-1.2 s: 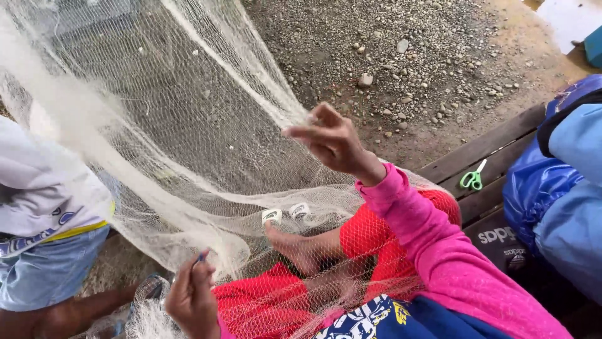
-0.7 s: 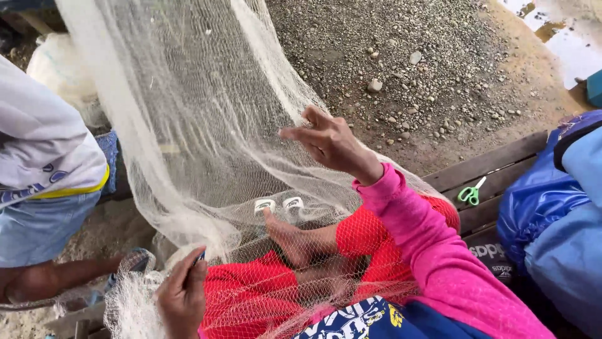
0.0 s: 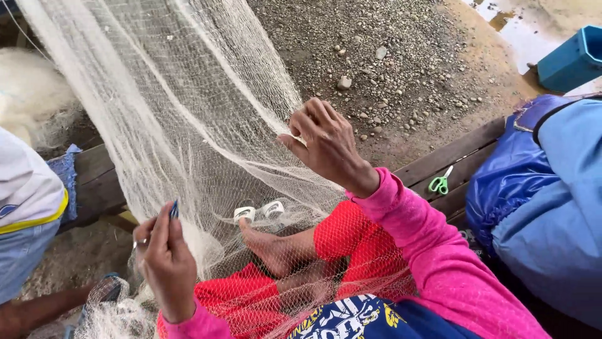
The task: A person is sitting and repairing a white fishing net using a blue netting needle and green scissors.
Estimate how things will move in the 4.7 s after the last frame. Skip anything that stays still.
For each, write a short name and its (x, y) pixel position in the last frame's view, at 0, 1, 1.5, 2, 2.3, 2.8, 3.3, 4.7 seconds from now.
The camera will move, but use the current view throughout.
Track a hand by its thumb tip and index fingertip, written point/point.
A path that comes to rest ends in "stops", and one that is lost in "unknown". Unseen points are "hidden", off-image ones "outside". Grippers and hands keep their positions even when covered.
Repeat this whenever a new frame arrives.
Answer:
white fishing net: (212, 151) (209, 140) (207, 142) (201, 151) (192, 156) (183, 159) (192, 158) (158, 187)
blue netting needle: (173, 215) (276, 135) (345, 144) (456, 268) (455, 272) (248, 122) (231, 158) (144, 229)
left hand: (177, 223)/(171, 207) (278, 140)/(274, 131) (363, 159)/(371, 158) (487, 279)/(491, 286) (476, 274)/(491, 290) (263, 121)/(250, 113) (254, 151)/(251, 157) (165, 214)/(172, 215)
right hand: (281, 136)/(299, 134) (293, 132)/(312, 125) (297, 128)/(305, 121) (293, 118)/(300, 118) (291, 112)/(298, 113) (296, 104)/(304, 109) (283, 123)/(288, 123) (198, 181)/(187, 174)

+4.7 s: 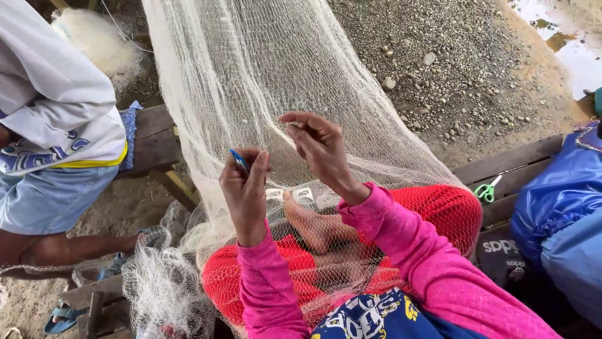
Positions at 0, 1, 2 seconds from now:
white fishing net: (259, 127) (274, 129) (280, 128)
blue netting needle: (242, 163) (255, 164) (298, 243)
left hand: (263, 152)/(266, 156) (278, 154)/(280, 161) (308, 236)/(305, 220)
right hand: (293, 129)/(284, 120) (299, 129)/(297, 127) (309, 127)/(305, 125)

